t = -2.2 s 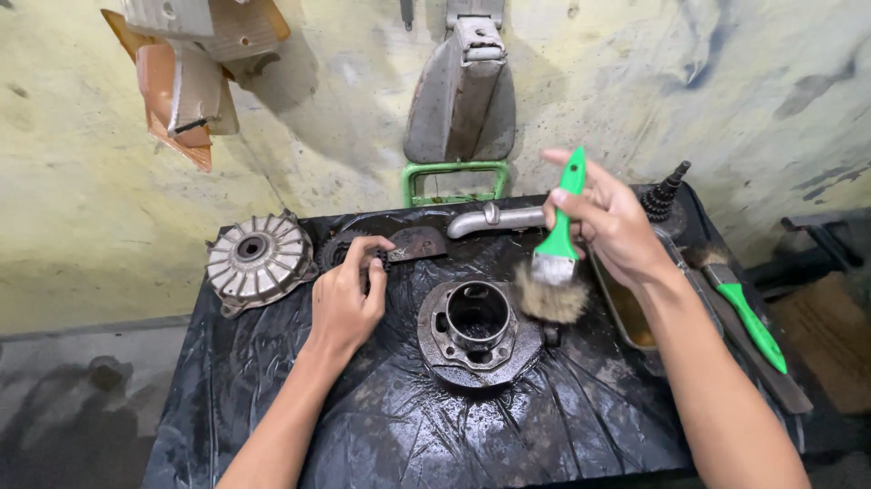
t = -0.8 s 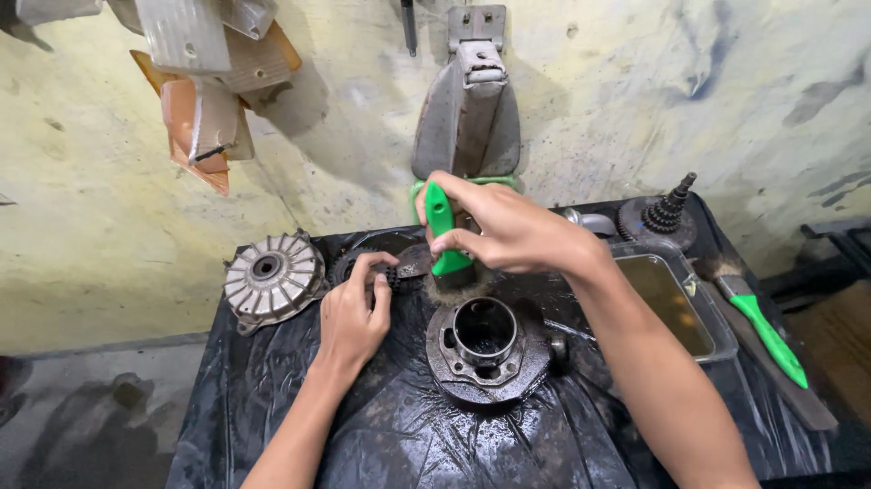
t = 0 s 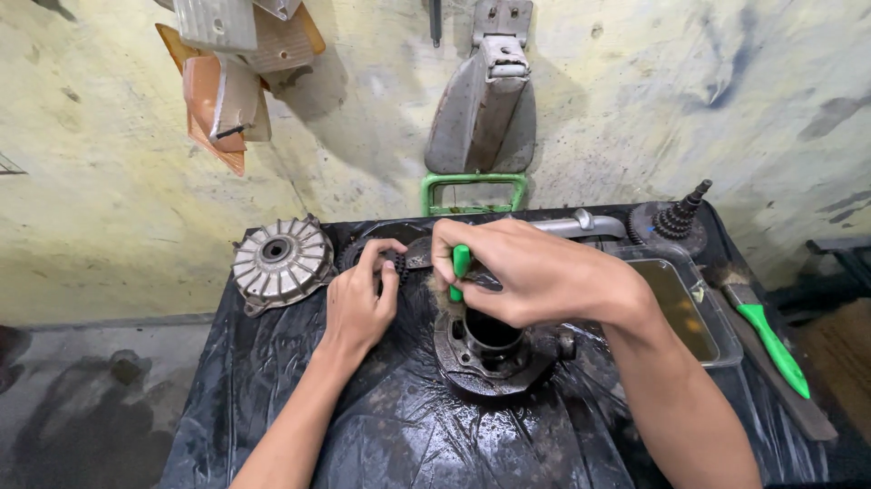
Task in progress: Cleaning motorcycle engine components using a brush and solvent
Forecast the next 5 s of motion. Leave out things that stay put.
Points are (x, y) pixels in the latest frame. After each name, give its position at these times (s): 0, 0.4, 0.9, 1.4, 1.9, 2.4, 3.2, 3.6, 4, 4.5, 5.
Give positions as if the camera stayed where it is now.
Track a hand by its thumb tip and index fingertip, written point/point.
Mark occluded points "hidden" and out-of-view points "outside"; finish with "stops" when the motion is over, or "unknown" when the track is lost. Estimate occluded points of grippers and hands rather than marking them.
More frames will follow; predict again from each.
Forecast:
green-handled paintbrush: (459, 276) (452, 327) (452, 321) (470, 339) (549, 331) (574, 266) (560, 240) (549, 240) (562, 251) (570, 269) (566, 271)
right hand: (466, 293)/(447, 281) (458, 338)/(453, 335) (454, 334)/(457, 329) (472, 352)/(478, 346) (555, 326)/(560, 315) (571, 249)/(594, 235) (563, 224)/(565, 209) (552, 219)/(557, 199) (564, 232)/(568, 209) (575, 249)/(580, 226) (565, 252)/(570, 229)

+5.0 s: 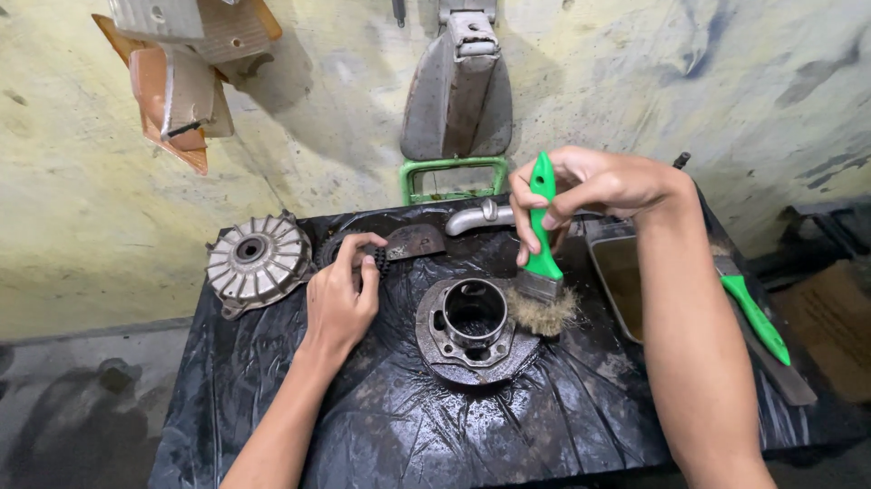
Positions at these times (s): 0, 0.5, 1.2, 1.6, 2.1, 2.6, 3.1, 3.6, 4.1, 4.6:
green-handled paintbrush: (542, 253) (528, 232) (529, 248) (530, 245) (533, 250) (526, 229) (531, 252) (499, 204) (443, 266) (459, 337)
right hand: (539, 233)/(543, 210) (528, 214)/(531, 190) (511, 232)/(505, 225) (514, 223)/(512, 220) (530, 237)/(520, 233) (515, 206)/(511, 199) (522, 229)/(513, 231) (497, 178)/(486, 170) (446, 269)/(436, 269) (472, 344)/(465, 352)

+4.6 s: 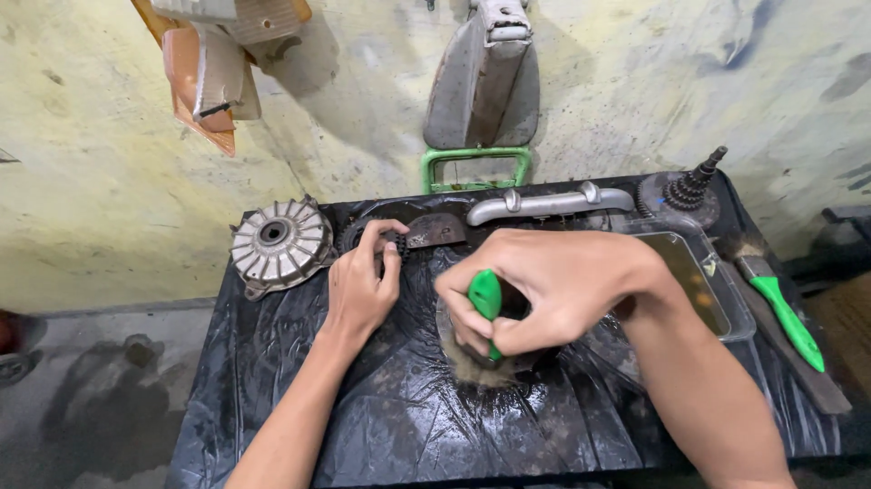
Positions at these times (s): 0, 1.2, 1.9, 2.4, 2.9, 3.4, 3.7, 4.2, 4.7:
green-handled paintbrush: (487, 326) (562, 245) (557, 221) (566, 246) (581, 271) (631, 310) (619, 339) (643, 340) (631, 328)
right hand: (500, 333)/(493, 341) (548, 220)/(549, 228) (548, 192)/(544, 186) (554, 221)/(549, 225) (575, 246)/(568, 247) (668, 266)/(688, 263) (654, 302)/(675, 304) (691, 307)/(716, 313) (671, 313)/(694, 304)

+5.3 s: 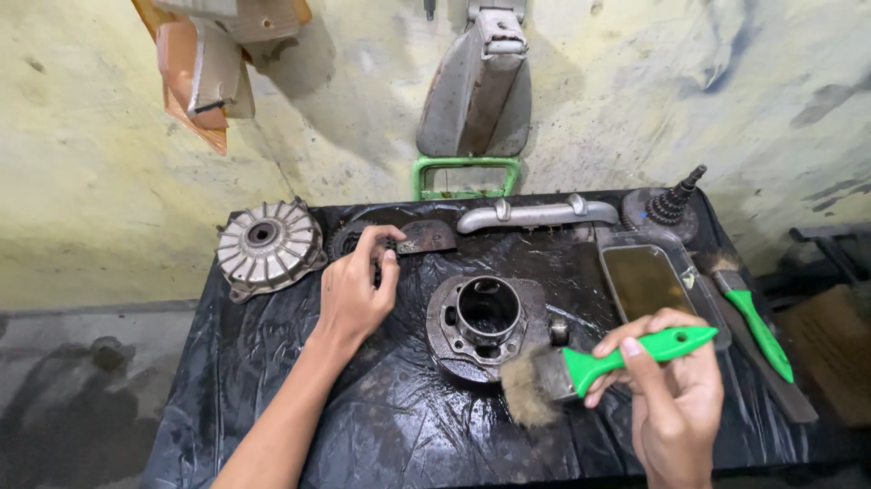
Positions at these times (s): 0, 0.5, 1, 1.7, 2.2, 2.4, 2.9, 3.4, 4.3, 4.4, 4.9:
green-handled paintbrush: (593, 367) (613, 323) (594, 244) (538, 231) (541, 229) (534, 213) (541, 233) (539, 212) (510, 221) (484, 224) (439, 295)
right hand: (631, 347)/(649, 332) (646, 294)/(668, 283) (619, 201)/(624, 172) (524, 195)/(511, 180) (527, 186)/(517, 174) (528, 171)/(523, 160) (529, 191)/(522, 175) (536, 170)/(527, 154) (502, 190)/(493, 170) (478, 203)/(470, 199) (434, 307)/(433, 291)

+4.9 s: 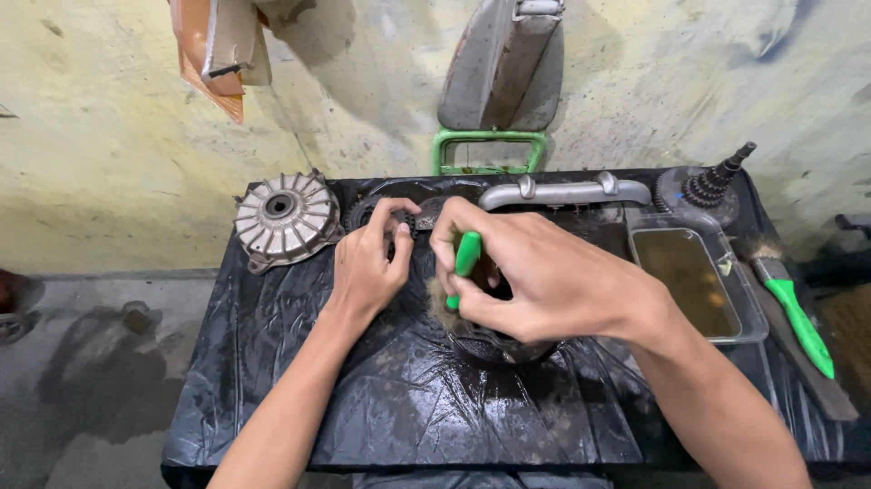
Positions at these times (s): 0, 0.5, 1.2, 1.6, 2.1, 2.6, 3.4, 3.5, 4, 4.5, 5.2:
green-handled paintbrush: (460, 276) (501, 326) (587, 275) (578, 302) (585, 261) (592, 263) (600, 226) (602, 254) (580, 199) (590, 225) (582, 219)
right hand: (455, 288)/(454, 272) (511, 338)/(504, 328) (569, 265)/(578, 261) (577, 287)/(574, 284) (570, 252)/(574, 255) (572, 259)/(569, 260) (575, 200)/(567, 211) (586, 221)/(567, 235) (572, 165)/(572, 171) (578, 181)/(578, 193) (570, 179)/(570, 193)

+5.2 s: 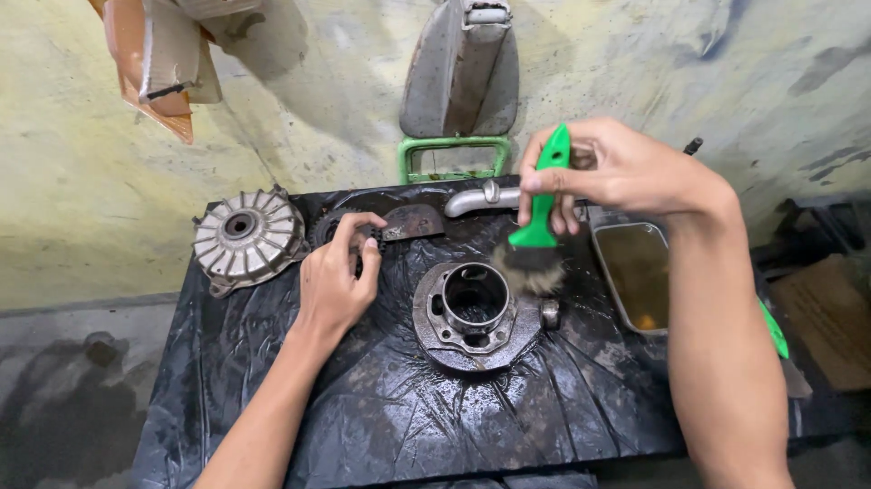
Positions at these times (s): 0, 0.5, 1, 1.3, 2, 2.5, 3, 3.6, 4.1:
green-handled paintbrush: (538, 223) (547, 235) (541, 215) (545, 227) (554, 231) (560, 252) (564, 276) (556, 281) (554, 286)
right hand: (522, 185)/(524, 198) (532, 192)/(536, 207) (517, 175)/(528, 190) (521, 184)/(529, 199) (527, 196)/(535, 210) (549, 223)/(545, 241) (567, 257)/(547, 275) (556, 261)/(539, 279) (555, 262)/(539, 283)

